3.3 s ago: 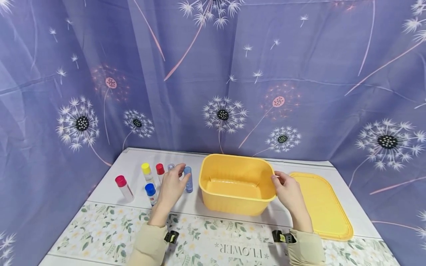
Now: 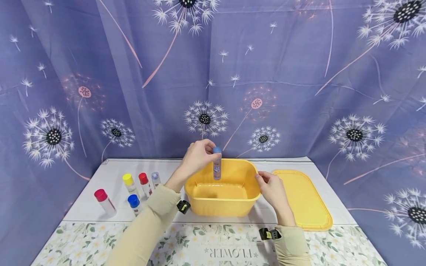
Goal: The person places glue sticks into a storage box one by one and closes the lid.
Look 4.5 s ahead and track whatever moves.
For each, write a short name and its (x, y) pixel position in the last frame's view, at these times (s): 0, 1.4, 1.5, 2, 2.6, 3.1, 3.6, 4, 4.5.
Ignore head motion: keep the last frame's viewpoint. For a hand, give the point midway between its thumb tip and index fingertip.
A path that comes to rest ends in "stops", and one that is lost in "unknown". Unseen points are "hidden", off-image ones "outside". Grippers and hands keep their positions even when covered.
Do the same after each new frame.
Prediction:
light blue glue stick: (217, 164) (234, 182) (236, 182) (240, 183) stops
left hand: (220, 153) (237, 172) (238, 173) (242, 175) (246, 174) (247, 175) (248, 172) (245, 165) (229, 163)

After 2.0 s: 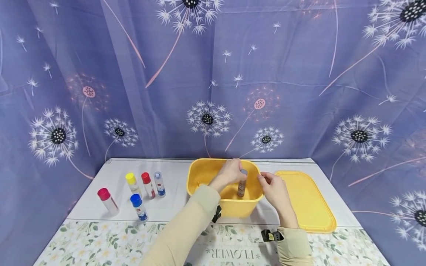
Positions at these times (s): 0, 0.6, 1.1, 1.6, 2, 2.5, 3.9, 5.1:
left hand: (244, 175) (248, 175) (250, 175) (251, 172) (248, 166) (232, 163) (145, 187) (138, 199)

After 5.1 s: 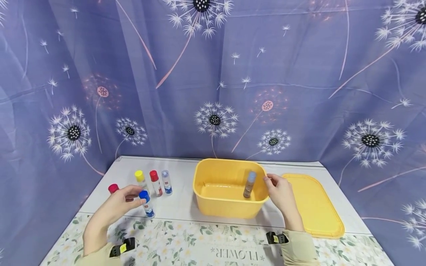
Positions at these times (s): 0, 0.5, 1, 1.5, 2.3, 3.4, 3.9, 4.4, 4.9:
white glue stick with dark blue cap: (146, 204) (146, 204) (147, 203) (147, 202) (153, 198) (211, 167) (231, 169) (235, 176) (238, 181)
left hand: (147, 195) (147, 197) (149, 196) (148, 195) (153, 189) (214, 159) (234, 163) (241, 170) (241, 176)

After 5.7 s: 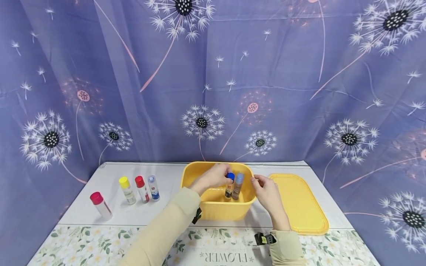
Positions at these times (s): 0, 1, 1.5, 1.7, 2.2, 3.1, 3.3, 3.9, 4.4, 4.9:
left hand: (233, 180) (234, 180) (234, 179) (236, 178) (236, 175) (183, 176) (169, 173) (125, 174) (100, 187) (98, 192)

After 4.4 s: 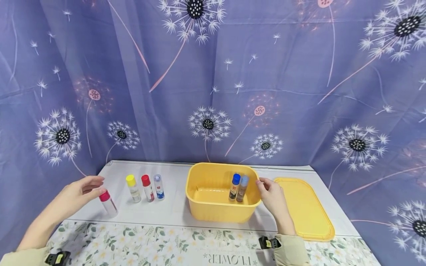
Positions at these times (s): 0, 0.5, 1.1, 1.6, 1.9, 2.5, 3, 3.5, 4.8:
large white glue stick with crimson cap: (109, 203) (109, 203) (109, 202) (110, 203) (113, 200) (139, 187) (172, 174) (199, 166) (223, 178)
left hand: (108, 184) (106, 189) (109, 192) (108, 193) (109, 189) (137, 173) (172, 162) (202, 155) (228, 173)

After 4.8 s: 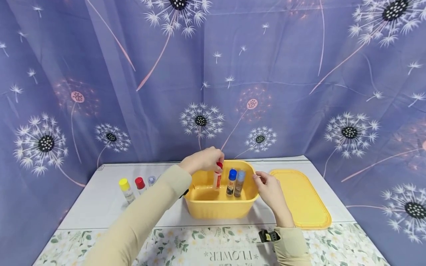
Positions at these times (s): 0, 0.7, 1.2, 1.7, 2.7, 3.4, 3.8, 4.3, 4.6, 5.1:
large white glue stick with crimson cap: (218, 176) (221, 181) stops
left hand: (223, 170) (225, 174) (228, 176) (227, 176) (224, 169) (176, 165) (151, 170) (129, 174) (124, 179) (127, 184)

